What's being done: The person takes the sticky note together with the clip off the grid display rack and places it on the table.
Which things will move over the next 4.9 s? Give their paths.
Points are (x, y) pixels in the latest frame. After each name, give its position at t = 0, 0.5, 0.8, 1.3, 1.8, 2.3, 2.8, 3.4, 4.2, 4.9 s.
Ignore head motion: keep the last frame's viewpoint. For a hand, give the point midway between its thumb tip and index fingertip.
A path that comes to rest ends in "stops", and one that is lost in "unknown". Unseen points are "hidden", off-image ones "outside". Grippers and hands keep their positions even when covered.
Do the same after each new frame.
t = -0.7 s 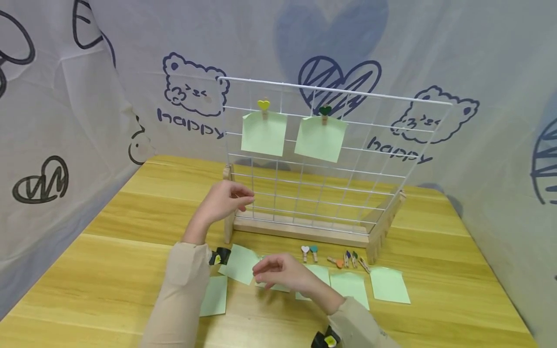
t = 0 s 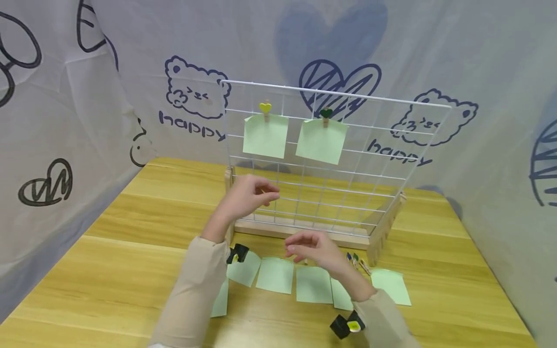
left hand: (278, 193) (293, 184) (301, 175) (313, 156) (323, 128) (325, 116) (326, 117) (325, 115) (325, 119) (322, 120)
right hand: (285, 242) (307, 223) (319, 207) (333, 180) (336, 164) (336, 157) (331, 157) stops

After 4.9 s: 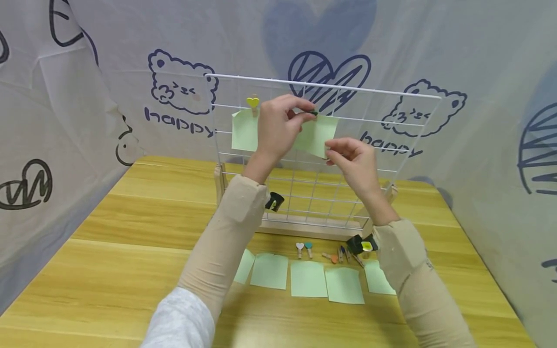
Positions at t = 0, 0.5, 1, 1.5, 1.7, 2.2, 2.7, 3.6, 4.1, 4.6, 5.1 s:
light green sticky note: (315, 136) (314, 137) (314, 142) (314, 150) (313, 154) (314, 163) (315, 172) (311, 197) (307, 217) (302, 238) (299, 253)
dark green heart clip: (313, 113) (313, 113) (316, 113) (318, 115) (318, 118) (312, 127) (311, 142) (302, 164) (299, 176) (293, 191) (283, 202)
left hand: (311, 113) (309, 112) (311, 111) (314, 113) (314, 117) (310, 127) (309, 141) (302, 163) (298, 175) (293, 188) (284, 199)
right hand: (322, 149) (323, 151) (323, 155) (324, 163) (323, 167) (324, 176) (326, 183) (323, 199) (319, 217) (314, 237) (312, 251)

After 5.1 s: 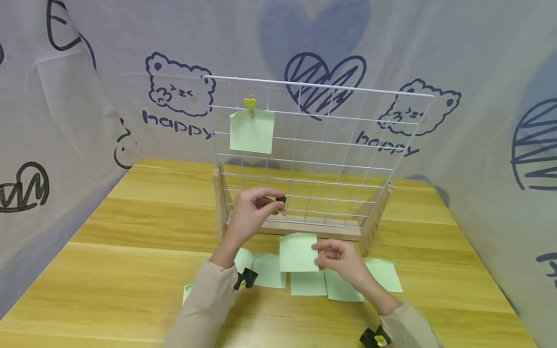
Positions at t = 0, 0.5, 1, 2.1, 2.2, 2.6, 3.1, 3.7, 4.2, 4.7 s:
light green sticky note: (298, 252) (292, 268) (285, 286) (265, 311) stops
dark green heart clip: (281, 202) (272, 216) (260, 227) (239, 258) (238, 260) (234, 272) (242, 263) (261, 252) (275, 243) (285, 238)
left hand: (282, 199) (274, 212) (262, 222) (242, 250) (241, 253) (236, 264) (245, 255) (261, 244) (275, 236) (283, 230)
right hand: (310, 250) (304, 263) (297, 278) (279, 303) (279, 303) (283, 302) (284, 303) (285, 296) (290, 289) (292, 291)

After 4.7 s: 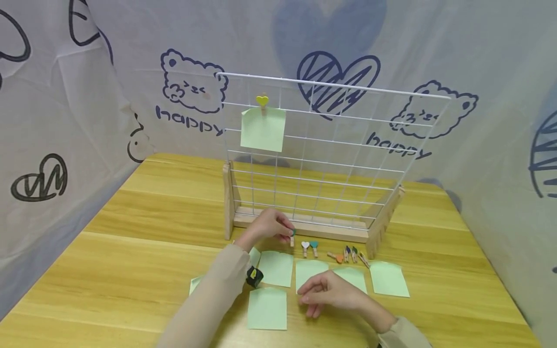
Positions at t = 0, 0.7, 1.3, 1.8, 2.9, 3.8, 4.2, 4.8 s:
left hand: (290, 229) (296, 231) (294, 235) (292, 234) (289, 216) (282, 194) (276, 185) (273, 169)
right hand: (298, 290) (300, 293) (300, 294) (301, 293) (309, 245) (302, 210) (297, 197) (298, 177)

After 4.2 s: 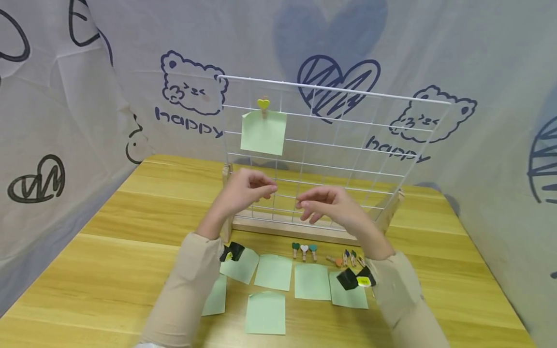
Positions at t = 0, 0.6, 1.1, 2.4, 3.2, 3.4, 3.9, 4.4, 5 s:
left hand: (275, 187) (273, 172) (274, 158) (265, 112) (267, 106) (266, 107) (263, 110) (261, 114) (260, 114)
right hand: (297, 201) (298, 181) (294, 168) (283, 154) (282, 154) stops

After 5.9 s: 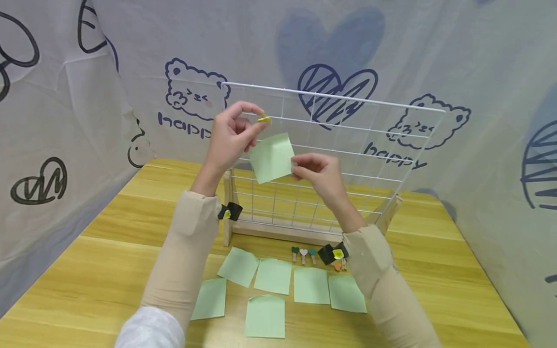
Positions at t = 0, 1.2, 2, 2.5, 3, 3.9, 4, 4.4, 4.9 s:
light green sticky note: (272, 159) (306, 179) (320, 208) (324, 224) (323, 238) (321, 263) (320, 266) (314, 287) (313, 307)
yellow heart clip: (264, 120) (279, 152) (282, 171) (285, 182) (288, 192) (293, 210) (292, 211) (290, 216) (289, 222)
left hand: (264, 124) (278, 154) (281, 169) (284, 180) (286, 190) (291, 206) (291, 207) (289, 213) (287, 217)
right hand: (290, 165) (314, 185) (329, 209) (334, 223) (334, 238) (332, 263) (331, 266) (324, 284) (324, 301)

